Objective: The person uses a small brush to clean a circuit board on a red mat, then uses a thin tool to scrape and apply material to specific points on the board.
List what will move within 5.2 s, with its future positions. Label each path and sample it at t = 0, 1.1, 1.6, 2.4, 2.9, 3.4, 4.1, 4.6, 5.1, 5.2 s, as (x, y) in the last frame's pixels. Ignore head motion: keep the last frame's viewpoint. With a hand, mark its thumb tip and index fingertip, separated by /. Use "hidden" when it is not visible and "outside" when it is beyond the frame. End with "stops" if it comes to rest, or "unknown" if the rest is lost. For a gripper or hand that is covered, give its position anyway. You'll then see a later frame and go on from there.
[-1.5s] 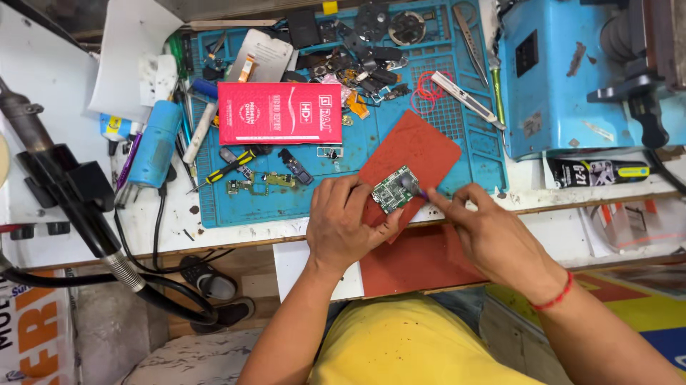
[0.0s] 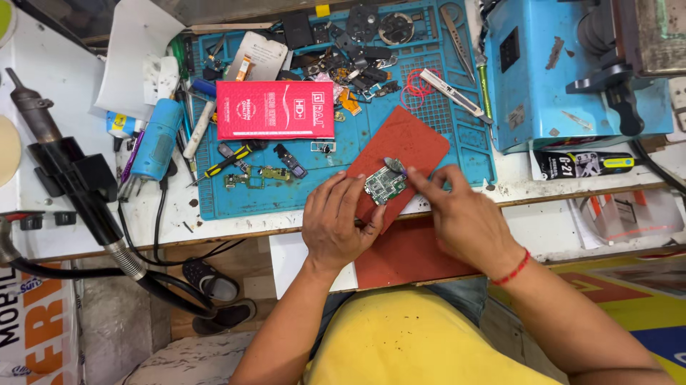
small purple-handled brush: (401, 169) (399, 159) (410, 183) (403, 188) (402, 166) (401, 175) (395, 179) (402, 174) (402, 161) (394, 185)
left hand: (383, 201)/(363, 174) (383, 203)/(359, 172) (384, 203)/(364, 171) (381, 202)/(363, 174) (429, 261)/(420, 248) (521, 372)/(535, 366) (385, 201)/(363, 172) (388, 202)/(364, 173) (391, 202)/(366, 168) (389, 200)/(366, 167)
right hand: (435, 214)/(406, 183) (431, 216)/(402, 177) (443, 218)/(408, 185) (435, 214)/(411, 177) (433, 200)/(407, 172) (435, 202)/(411, 173) (431, 204)/(404, 175) (438, 198)/(410, 169) (433, 197)/(406, 171) (433, 206)/(402, 182)

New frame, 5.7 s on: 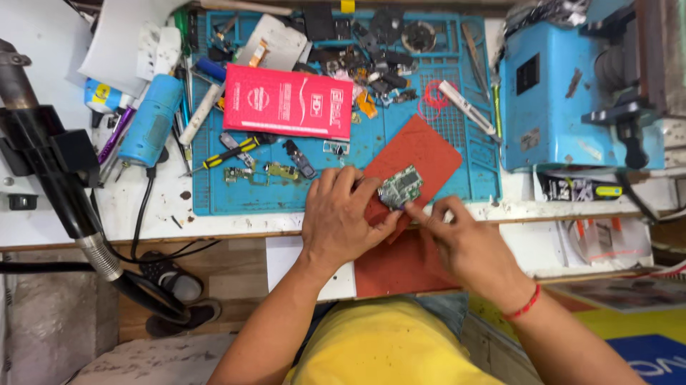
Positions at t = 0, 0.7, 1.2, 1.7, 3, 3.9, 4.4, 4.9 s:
small purple-handled brush: (402, 202) (402, 206) (419, 197) (409, 177) (417, 189) (415, 177) (394, 190) (402, 211)
small red rectangular mat: (404, 176) (404, 176) (404, 176) (404, 176) (418, 188) (409, 185) stops
left hand: (395, 216)/(377, 183) (395, 211)/(375, 182) (396, 210)/(377, 181) (396, 213)/(375, 188) (398, 237)/(389, 154) (395, 215)/(375, 173) (397, 213)/(379, 176) (395, 217)/(379, 188)

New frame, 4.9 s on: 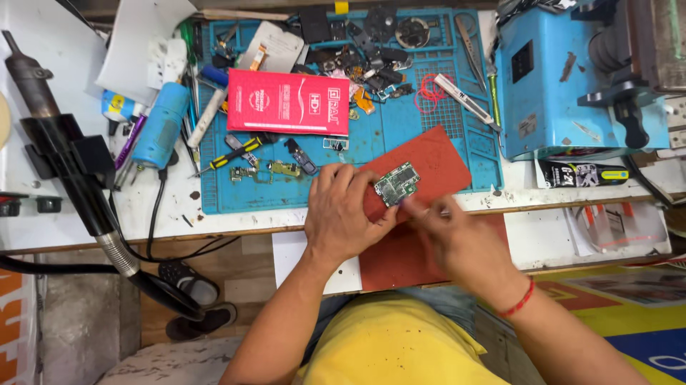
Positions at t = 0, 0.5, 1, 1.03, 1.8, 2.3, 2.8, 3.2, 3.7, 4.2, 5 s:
small purple-handled brush: (400, 199) (406, 175) (418, 159) (414, 163) (411, 176) (402, 197) (393, 200) (416, 166) (411, 185) (395, 194) (400, 168)
right hand: (431, 228)/(411, 194) (439, 211)/(415, 182) (447, 203)/(424, 173) (446, 206)/(422, 175) (441, 206)/(411, 178) (439, 224)/(411, 192) (426, 230)/(401, 202) (446, 221)/(424, 187) (437, 219)/(414, 189) (430, 218)/(406, 187) (443, 192)/(413, 162)

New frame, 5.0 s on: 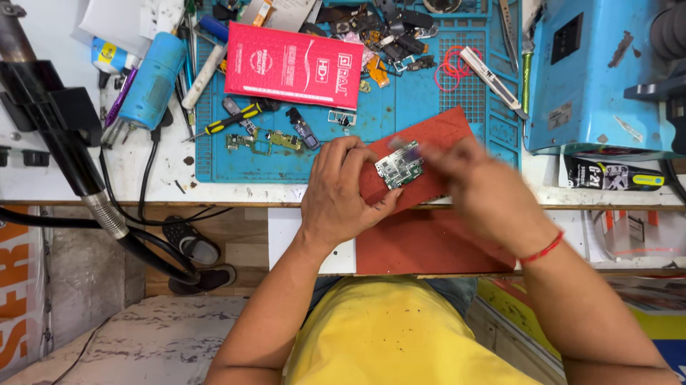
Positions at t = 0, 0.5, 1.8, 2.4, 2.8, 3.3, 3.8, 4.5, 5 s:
small purple-handled brush: (408, 151) (416, 149) (415, 163) (411, 170) (425, 141) (411, 168) (412, 165) (398, 177) (396, 175)
right hand: (452, 181)/(424, 145) (438, 213)/(425, 162) (449, 199)/(424, 159) (444, 208)/(424, 168) (455, 197)/(432, 156) (444, 205)/(420, 164) (445, 207)/(424, 162) (436, 205)/(412, 170) (432, 208)/(410, 173)

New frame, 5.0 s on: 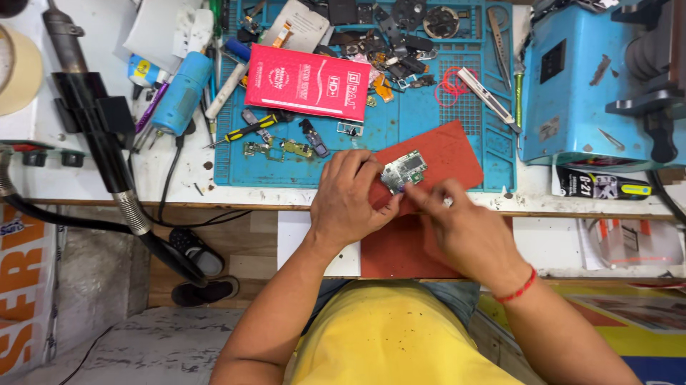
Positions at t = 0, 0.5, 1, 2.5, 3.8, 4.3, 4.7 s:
small purple-handled brush: (401, 185) (398, 191) (404, 182) (403, 190) (408, 188) (424, 179) (415, 179)
small red rectangular mat: (417, 169) (417, 169) (417, 169) (417, 169) (423, 183) (422, 180) (421, 177)
right hand: (435, 216)/(414, 182) (439, 215)/(416, 184) (438, 212)/(417, 179) (437, 222)/(418, 184) (438, 233)/(419, 196) (452, 230)/(424, 194) (448, 208)/(424, 174)

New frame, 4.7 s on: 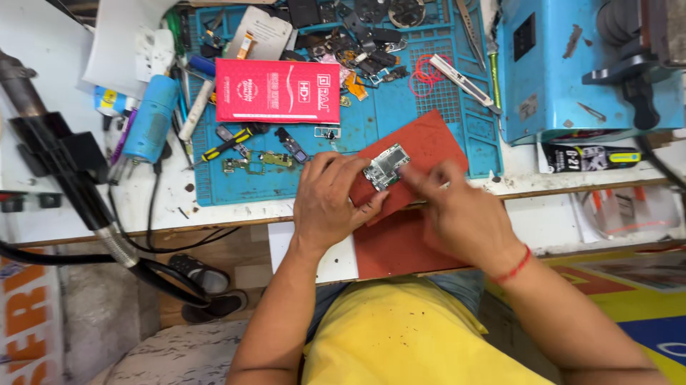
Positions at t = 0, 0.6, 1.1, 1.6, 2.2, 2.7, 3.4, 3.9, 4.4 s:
small purple-handled brush: (397, 171) (406, 155) (407, 154) (404, 148) (384, 185) (390, 172) (387, 172) (379, 171) (411, 149)
left hand: (383, 192)/(367, 161) (382, 202)/(366, 168) (380, 197)/(365, 166) (381, 195)/(366, 161) (379, 193)/(362, 158) (381, 192)/(366, 157) (392, 225)/(382, 187) (385, 199)/(362, 153) (389, 192)/(366, 163)
right hand: (432, 197)/(404, 165) (433, 201)/(407, 170) (433, 198)/(409, 166) (430, 205)/(407, 162) (421, 210)/(397, 181) (431, 207)/(403, 173) (431, 199)/(400, 168) (425, 207)/(392, 175) (440, 199)/(413, 161)

